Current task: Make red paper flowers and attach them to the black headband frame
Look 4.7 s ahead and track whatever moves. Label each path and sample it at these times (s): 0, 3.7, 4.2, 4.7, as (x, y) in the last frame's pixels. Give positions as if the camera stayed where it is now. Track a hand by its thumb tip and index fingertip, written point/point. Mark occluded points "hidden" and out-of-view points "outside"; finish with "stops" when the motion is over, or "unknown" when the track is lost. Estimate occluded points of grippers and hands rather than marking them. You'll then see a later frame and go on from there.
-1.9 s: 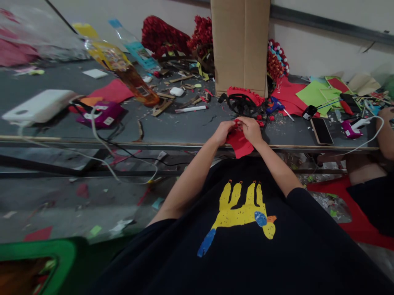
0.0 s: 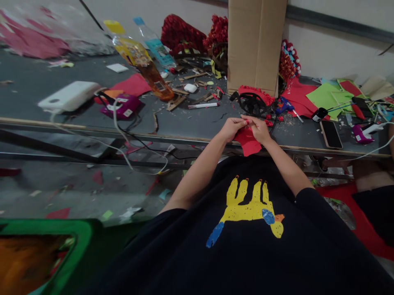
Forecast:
red paper sheet: (249, 142) (249, 139) (253, 144) (249, 131)
right hand: (248, 119)/(239, 116) (253, 135)/(251, 130) (254, 119)/(253, 120) (291, 116)/(281, 127)

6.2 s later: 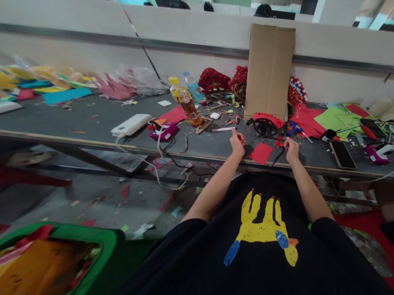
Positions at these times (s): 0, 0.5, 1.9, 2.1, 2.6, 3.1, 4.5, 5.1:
red paper piece for a flower: (241, 139) (244, 140) (246, 138) (247, 139) (249, 141) (243, 140) (246, 132) (251, 135)
left hand: (234, 126)/(242, 137) (244, 133)/(232, 126) (243, 127)/(248, 137) (242, 127)/(245, 142) (249, 129)/(249, 129) (236, 126)/(237, 140) (249, 130)/(250, 132) (251, 128)/(253, 136)
right hand: (287, 135)/(285, 145) (281, 140)/(280, 131) unknown

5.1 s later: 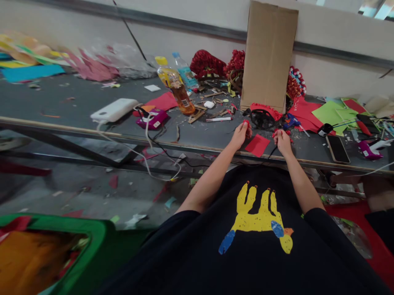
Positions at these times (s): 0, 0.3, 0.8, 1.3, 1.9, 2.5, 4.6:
left hand: (247, 119)/(250, 128) (248, 120)/(249, 119) (245, 123)/(245, 117) (250, 122)/(250, 126) (245, 119)/(245, 129) (244, 119)/(245, 127) (246, 122)/(250, 120)

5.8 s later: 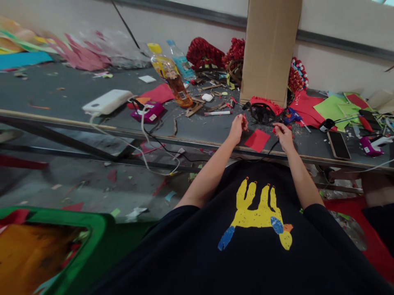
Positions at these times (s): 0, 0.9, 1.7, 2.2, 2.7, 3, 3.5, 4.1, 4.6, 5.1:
small crumpled red paper flower: (276, 129) (277, 130) (288, 130) (288, 130) (288, 129) (286, 126) (281, 128) (280, 129) (273, 131) (275, 133)
left hand: (242, 111)/(244, 121) (240, 111)/(242, 121) (236, 115)/(235, 126) (238, 117)/(237, 126) (238, 116)/(237, 124) (245, 115)/(243, 118) (244, 114)/(246, 124) (274, 139)/(281, 126) (205, 75)/(207, 76) (193, 85)/(193, 85)
right hand: (275, 126)/(272, 125) (277, 125)/(273, 125) (295, 124)/(290, 137) unknown

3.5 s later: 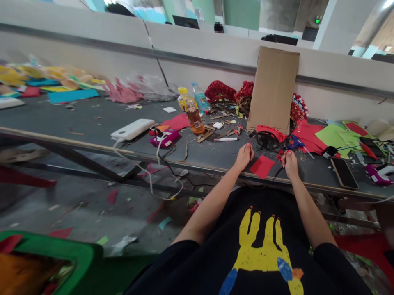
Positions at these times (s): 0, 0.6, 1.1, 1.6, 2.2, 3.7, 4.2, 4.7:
small crumpled red paper flower: (285, 155) (285, 156) (278, 157) (279, 159) (280, 157) (277, 157) (277, 156) (274, 155)
left hand: (251, 142)/(252, 150) (279, 165)/(285, 152) (218, 108)/(219, 109) (207, 115)/(206, 115) (234, 86)/(235, 87) (276, 163)/(277, 164) (274, 161)/(273, 165) (276, 156)/(277, 158)
right hand: (289, 151)/(285, 154) (287, 153)/(284, 159) (285, 156)/(280, 158) (281, 159)/(279, 156) (282, 154)/(277, 158) (274, 159)/(277, 165) (276, 157)/(273, 164) (275, 158)/(272, 153)

